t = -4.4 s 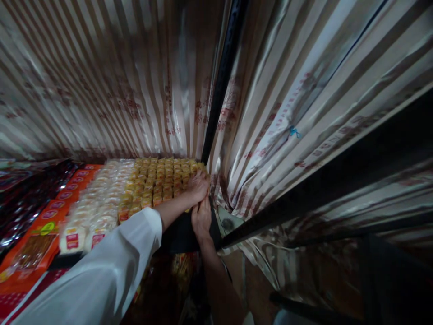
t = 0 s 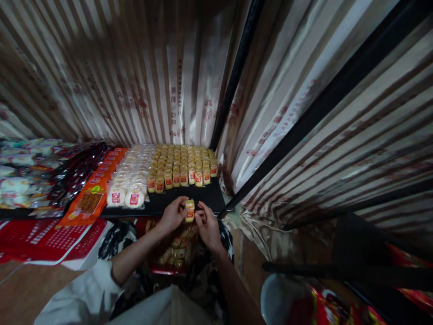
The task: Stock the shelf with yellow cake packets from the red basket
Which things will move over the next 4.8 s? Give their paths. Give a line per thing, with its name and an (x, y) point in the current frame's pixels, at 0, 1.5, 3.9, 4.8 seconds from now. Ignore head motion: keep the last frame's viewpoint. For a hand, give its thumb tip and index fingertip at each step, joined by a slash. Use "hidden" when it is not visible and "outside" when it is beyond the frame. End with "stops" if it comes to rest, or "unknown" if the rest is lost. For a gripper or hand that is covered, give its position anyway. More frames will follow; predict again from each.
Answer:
yellow cake packet: (190, 210) (215, 173) stops
left hand: (187, 210)/(189, 200) (212, 179)/(213, 175) (168, 238)/(169, 234) (173, 220)/(174, 213)
right hand: (197, 214)/(197, 203) (211, 187)/(213, 176) (174, 230)/(174, 229) unknown

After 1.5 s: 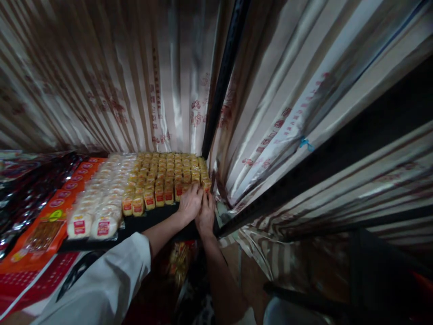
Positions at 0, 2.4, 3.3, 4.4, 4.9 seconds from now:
yellow cake packet: hidden hidden (162, 248) (208, 188) (207, 187)
left hand: (201, 196)/(203, 190) (150, 268)/(152, 261) (151, 253)/(153, 242) (209, 192)/(212, 186) (208, 195)/(211, 189)
right hand: (200, 204)/(203, 190) (157, 258)/(158, 255) unknown

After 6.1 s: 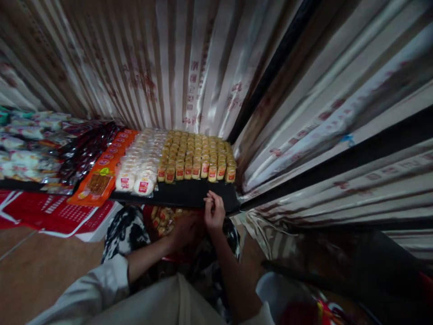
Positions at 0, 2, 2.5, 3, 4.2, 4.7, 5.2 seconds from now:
yellow cake packet: hidden (174, 228) (178, 221) (182, 215) (222, 174) stops
left hand: (196, 223)/(203, 224) (163, 228)/(167, 227) (170, 228)/(172, 222) (175, 216)/(174, 220) (222, 177)/(225, 171) (216, 182)/(218, 177) (211, 184)/(214, 177)
right hand: (209, 202)/(207, 194) (180, 225)/(179, 224) (185, 214)/(184, 214) (187, 213)/(187, 216) (222, 192)/(223, 179) stops

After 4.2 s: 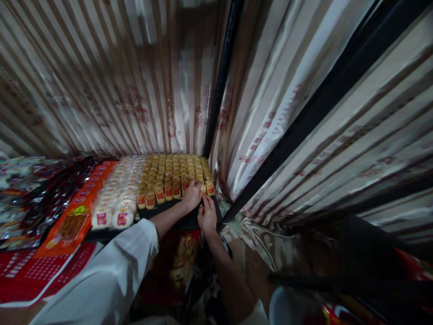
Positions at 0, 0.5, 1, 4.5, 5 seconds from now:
left hand: (200, 191)/(203, 185) (196, 197)/(197, 192) (192, 201)/(194, 193) unknown
right hand: (203, 207)/(201, 194) (203, 206)/(201, 193) (202, 206)/(202, 193) (162, 251)/(163, 258) (162, 249)/(160, 250)

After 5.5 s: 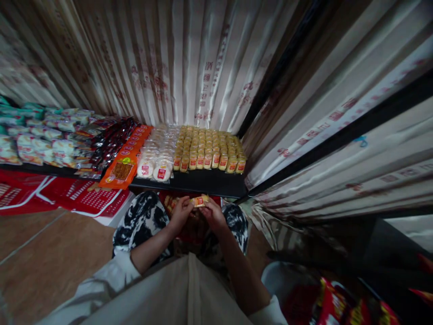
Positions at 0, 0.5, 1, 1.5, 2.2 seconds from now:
yellow cake packet: (199, 201) (208, 187) (217, 163) stops
left hand: (194, 202)/(191, 198) (204, 188)/(206, 180) (215, 167)/(219, 160) (217, 163)/(221, 157) (214, 174)/(219, 167)

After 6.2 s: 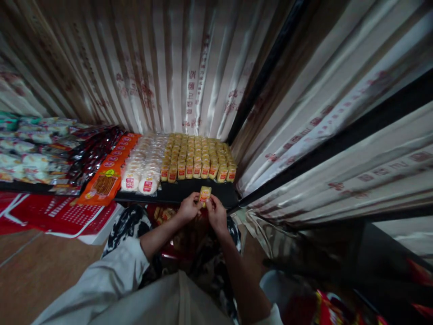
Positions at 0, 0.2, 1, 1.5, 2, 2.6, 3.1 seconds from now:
yellow cake packet: (204, 195) (205, 187) (204, 183) (207, 181) (214, 176) stops
left hand: (203, 204)/(203, 196) (205, 195)/(205, 191) (201, 190)/(201, 185) (206, 187)/(205, 183) (211, 181)/(211, 178) stops
right hand: (208, 200)/(206, 195) (212, 189)/(213, 182) (214, 176)/(214, 170) (218, 182)/(216, 175) (217, 187)/(215, 180) (214, 187)/(213, 178) (213, 187)/(213, 177)

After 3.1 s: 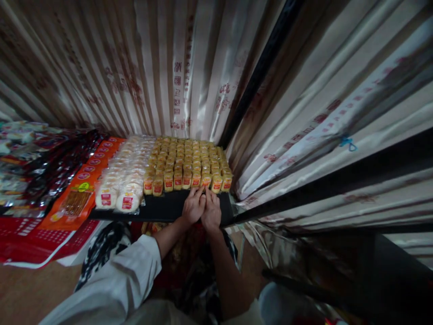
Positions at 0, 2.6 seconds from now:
left hand: (203, 196)/(205, 187) (166, 235)/(165, 227)
right hand: (205, 199)/(204, 187) (175, 227)/(174, 225)

